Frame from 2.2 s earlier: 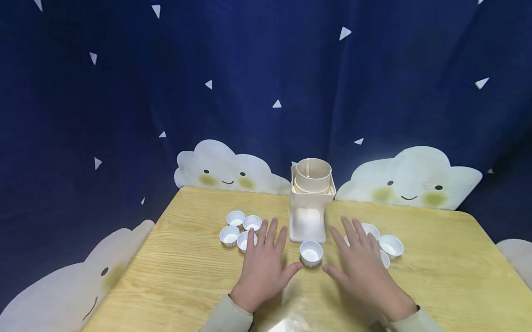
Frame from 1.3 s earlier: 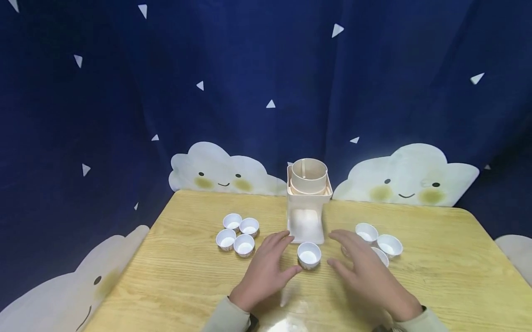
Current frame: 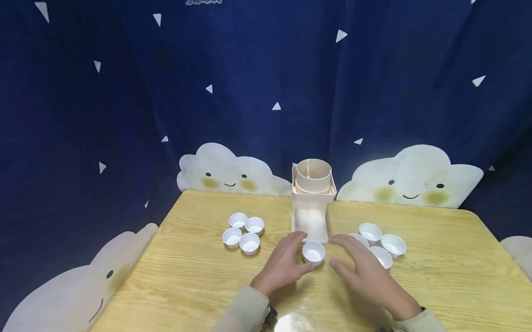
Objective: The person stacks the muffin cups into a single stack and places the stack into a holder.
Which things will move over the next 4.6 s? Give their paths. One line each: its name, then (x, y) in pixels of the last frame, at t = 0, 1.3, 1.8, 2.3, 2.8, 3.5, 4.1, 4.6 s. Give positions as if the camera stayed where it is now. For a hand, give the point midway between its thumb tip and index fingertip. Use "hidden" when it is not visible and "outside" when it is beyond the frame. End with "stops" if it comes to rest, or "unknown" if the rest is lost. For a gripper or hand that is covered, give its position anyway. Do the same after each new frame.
right hand: (331, 250) (335, 254) (340, 253) (351, 252) (362, 247) (374, 242) (392, 238) (396, 242)

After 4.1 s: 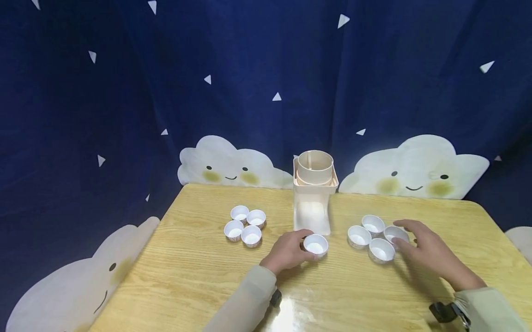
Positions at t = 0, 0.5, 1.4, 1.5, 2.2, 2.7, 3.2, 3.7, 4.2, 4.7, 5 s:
white muffin cup: (396, 236) (396, 236) (395, 235) (395, 235) (399, 234) (400, 229) (389, 227) (374, 229) (362, 233) (353, 232) (347, 232)
right hand: (394, 231) (398, 235) (396, 236) (397, 235) (400, 233) (401, 228) (391, 226) (374, 228) (363, 231) (352, 229) (346, 228)

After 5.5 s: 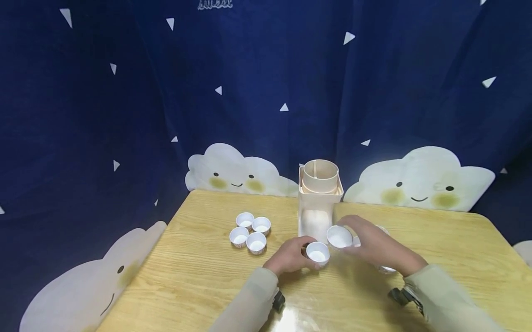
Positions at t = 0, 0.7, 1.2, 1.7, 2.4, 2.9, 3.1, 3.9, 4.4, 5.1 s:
white muffin cup: (339, 238) (331, 242) (325, 245) (321, 246) (320, 250) (320, 249) (319, 249) stops
right hand: (341, 237) (332, 242) (327, 246) (324, 247) (324, 250) (324, 250) (323, 249) (326, 245) (334, 239) (350, 230)

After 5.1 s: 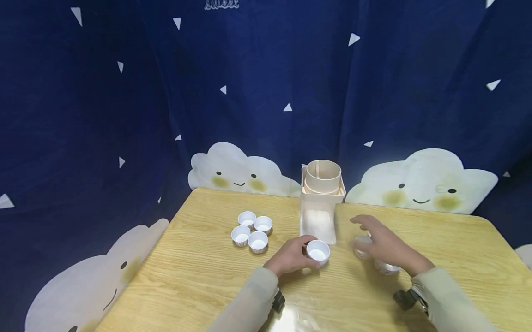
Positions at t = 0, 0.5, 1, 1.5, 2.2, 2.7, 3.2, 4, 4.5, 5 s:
white muffin cup: (387, 266) (387, 266) (387, 266) (387, 266) (387, 266) (387, 260) (387, 260) (388, 260) (389, 259) (389, 255)
right hand: (352, 230) (369, 225) (381, 231) (387, 240) (393, 251) (388, 258) (387, 262) (388, 262) (390, 262) (390, 257)

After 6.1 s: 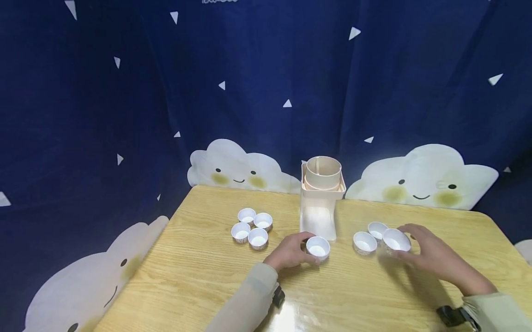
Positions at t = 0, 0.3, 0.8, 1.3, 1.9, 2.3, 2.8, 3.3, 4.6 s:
white muffin cup: (396, 241) (390, 239) (381, 237) (366, 237) (348, 238) (338, 238) (328, 238) (324, 239) (320, 243)
right hand: (397, 241) (390, 240) (380, 239) (367, 237) (351, 237) (341, 237) (330, 238) (327, 240) (325, 243)

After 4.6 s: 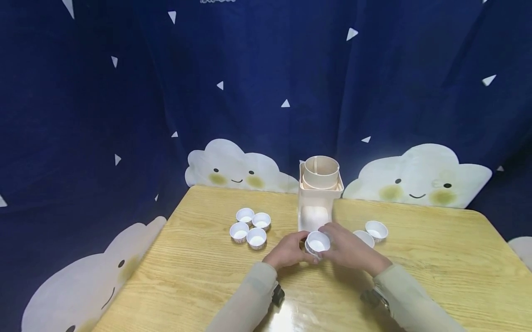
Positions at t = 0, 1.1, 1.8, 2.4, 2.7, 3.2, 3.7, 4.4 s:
right hand: (323, 242) (332, 234) (353, 228) (365, 226) (373, 224) (381, 222) (382, 230) (378, 231)

